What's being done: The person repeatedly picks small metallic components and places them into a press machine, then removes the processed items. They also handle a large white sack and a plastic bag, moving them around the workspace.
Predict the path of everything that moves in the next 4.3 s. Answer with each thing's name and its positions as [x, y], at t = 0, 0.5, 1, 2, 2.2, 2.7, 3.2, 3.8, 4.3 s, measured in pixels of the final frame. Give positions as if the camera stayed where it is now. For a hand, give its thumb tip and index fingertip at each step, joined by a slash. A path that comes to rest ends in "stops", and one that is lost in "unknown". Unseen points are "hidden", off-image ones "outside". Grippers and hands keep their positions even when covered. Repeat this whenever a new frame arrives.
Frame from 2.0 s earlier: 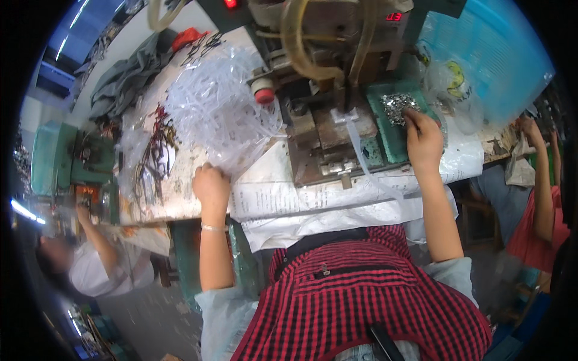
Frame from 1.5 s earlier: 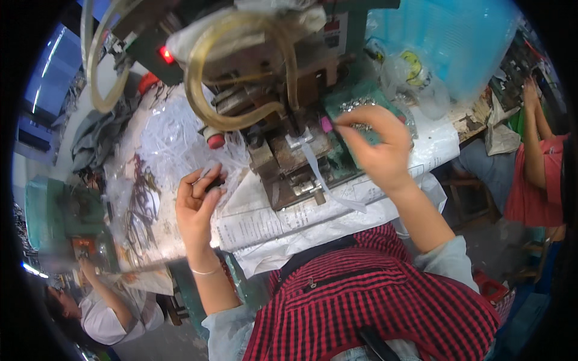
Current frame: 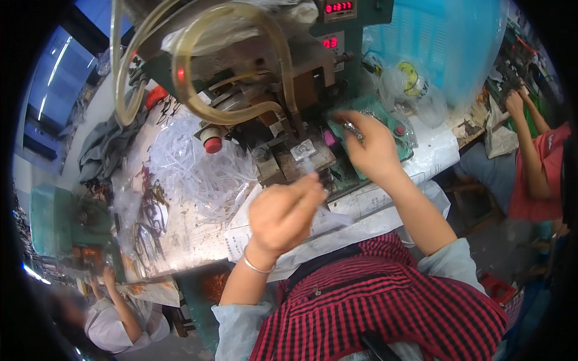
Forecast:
translucent plastic eyeglass temple: hidden hidden hidden [213, 178] [202, 180] [325, 186] [333, 190] stops
left hand: [311, 190]/[316, 187] [324, 184]/[326, 180] [225, 216]/[222, 211] [210, 177]/[213, 175] [189, 169]/[196, 164] [323, 191]/[329, 187] [328, 193]/[330, 187] [228, 187]/[233, 178] [224, 183]/[224, 184]
right hand: [350, 138]/[339, 118] [379, 147]/[378, 139] [383, 136]/[381, 131] [313, 139]/[318, 120] [306, 146]/[314, 117] [367, 147]/[361, 137] [373, 150]/[376, 145] [360, 134]/[360, 127] [369, 150]/[367, 142]

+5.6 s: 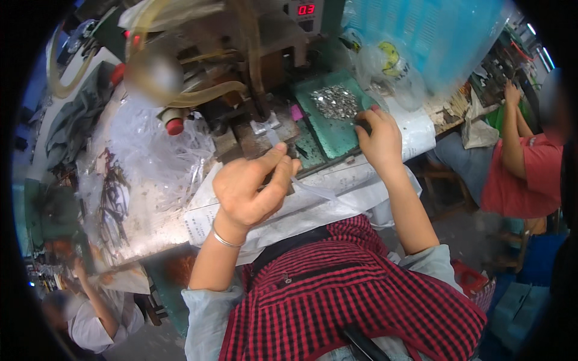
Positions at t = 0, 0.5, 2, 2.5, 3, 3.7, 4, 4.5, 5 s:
translucent plastic eyeglass temple: [293, 178] [314, 153] hidden hidden hidden hidden hidden hidden hidden
translucent plastic eyeglass temple: hidden hidden [136, 140] [142, 136] [166, 181] [287, 166] [286, 162] [290, 170] [290, 170]
left hand: [288, 162]/[290, 160] [177, 196]/[174, 186] [155, 123]/[150, 115] [163, 125]/[160, 119] [187, 159]/[176, 158] [292, 159]/[294, 158] [288, 156]/[292, 154] [188, 190]/[180, 185] [181, 178]/[181, 172]
right hand: [361, 126]/[361, 118] [354, 111]/[353, 99] [271, 114]/[280, 83] [267, 118]/[277, 73] [266, 123]/[280, 78] [343, 124]/[337, 114] [351, 126]/[351, 121] [349, 132]/[354, 131] [352, 118]/[351, 112]

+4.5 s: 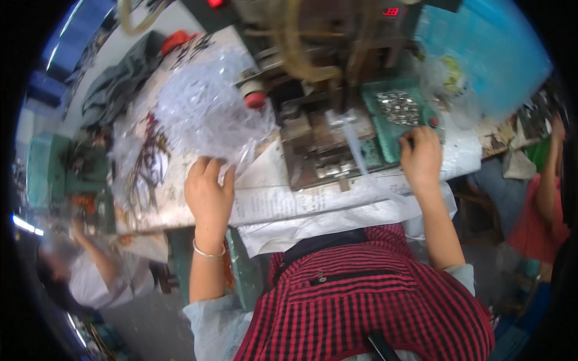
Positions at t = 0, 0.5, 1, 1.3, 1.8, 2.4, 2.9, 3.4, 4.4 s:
translucent plastic eyeglass temple: hidden hidden hidden [220, 140] [224, 147] [185, 106] [186, 113] [359, 180] [359, 168]
left hand: [234, 171]/[226, 165] [227, 158]/[229, 152] [253, 163]/[250, 166] [214, 142]/[221, 138] [232, 143]/[239, 137] [217, 91]/[216, 78] [229, 97]/[226, 87] [356, 161]/[362, 154] [245, 194]/[242, 187]
right hand: [404, 138]/[409, 138] [409, 124]/[409, 118] [360, 113]/[359, 100] [345, 106]/[350, 95] [394, 117]/[393, 113] [337, 113]/[350, 96] [333, 121]/[354, 82] [403, 130]/[401, 116] [408, 131]/[410, 127]

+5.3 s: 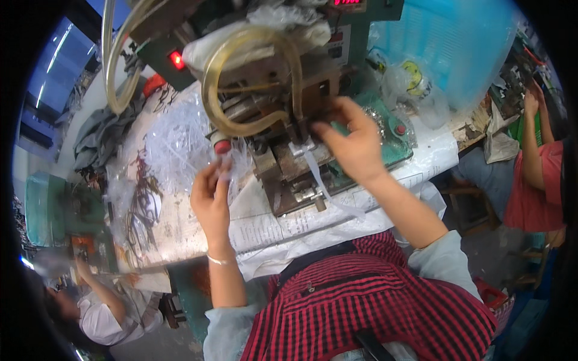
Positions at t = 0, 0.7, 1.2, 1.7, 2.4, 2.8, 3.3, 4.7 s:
translucent plastic eyeglass temple: [219, 171] [272, 197] [322, 189] [326, 186] [326, 186] [325, 185] hidden hidden
translucent plastic eyeglass temple: hidden hidden hidden hidden [212, 180] [192, 187] [320, 185] [346, 186]
left hand: [217, 179]/[215, 169] [282, 177]/[284, 174] [319, 176]/[325, 173] [250, 214]/[242, 207] [214, 172]/[216, 166] [195, 180]/[199, 176] [320, 180]/[323, 178] [196, 196]/[200, 203]
right hand: [320, 134]/[322, 114] [332, 153]/[328, 117] [384, 140]/[384, 134] [387, 141]/[387, 138] [402, 161]/[401, 152] [310, 138]/[318, 112] [359, 127]/[361, 92] [415, 157]/[415, 151]

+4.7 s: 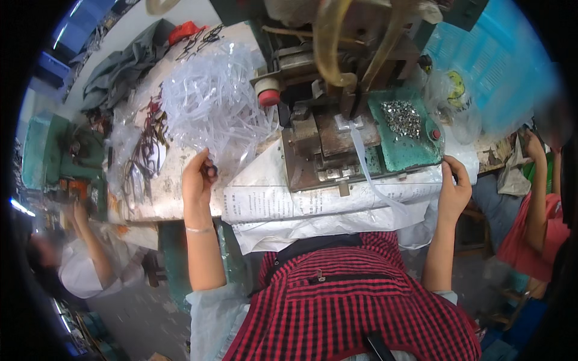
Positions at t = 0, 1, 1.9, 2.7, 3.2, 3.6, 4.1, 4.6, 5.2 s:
translucent plastic eyeglass temple: hidden [341, 163] [363, 175] [363, 175] [363, 175] hidden hidden hidden hidden
translucent plastic eyeglass temple: hidden hidden hidden hidden [189, 144] [339, 160] [364, 169] [368, 172] [368, 172]
left hand: [205, 152]/[208, 160] [348, 161]/[352, 156] [315, 237]/[319, 224] [216, 165]/[214, 156] [195, 141]/[198, 134] [328, 161]/[320, 155] [364, 175]/[364, 167] [263, 180]/[259, 172] [223, 160]/[225, 148]
right hand: [442, 164]/[443, 158] [368, 138]/[366, 96] [419, 142]/[421, 138] [434, 160]/[433, 150] [359, 113]/[369, 93] [378, 140]/[383, 95] [414, 135]/[416, 126] [418, 143]/[419, 141] [428, 160]/[429, 153]

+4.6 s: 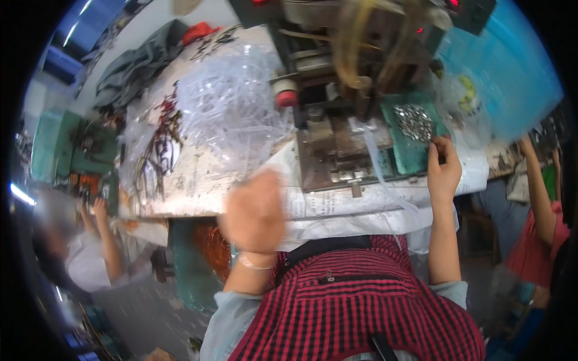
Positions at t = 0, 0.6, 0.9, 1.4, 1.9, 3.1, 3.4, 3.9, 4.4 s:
translucent plastic eyeglass temple: hidden hidden [251, 138] [267, 135] [376, 175] [375, 177] [375, 177] hidden hidden
translucent plastic eyeglass temple: hidden hidden hidden hidden hidden hidden [246, 141] [242, 108] [254, 100]
left hand: [276, 181]/[272, 173] [236, 161]/[238, 149] [259, 137]/[258, 130] [271, 140]/[278, 119] [359, 169]/[379, 168] [203, 170]/[200, 158] [249, 148]/[246, 133] [269, 110]/[267, 103] [278, 102]/[285, 101]
right hand: [428, 147]/[430, 145] [438, 164]/[440, 157] [392, 122]/[393, 107] [362, 125]/[378, 87] [428, 126]/[434, 110] [442, 159]/[442, 152] [376, 111]/[379, 94] [365, 131]/[378, 89] [368, 138]/[353, 118]

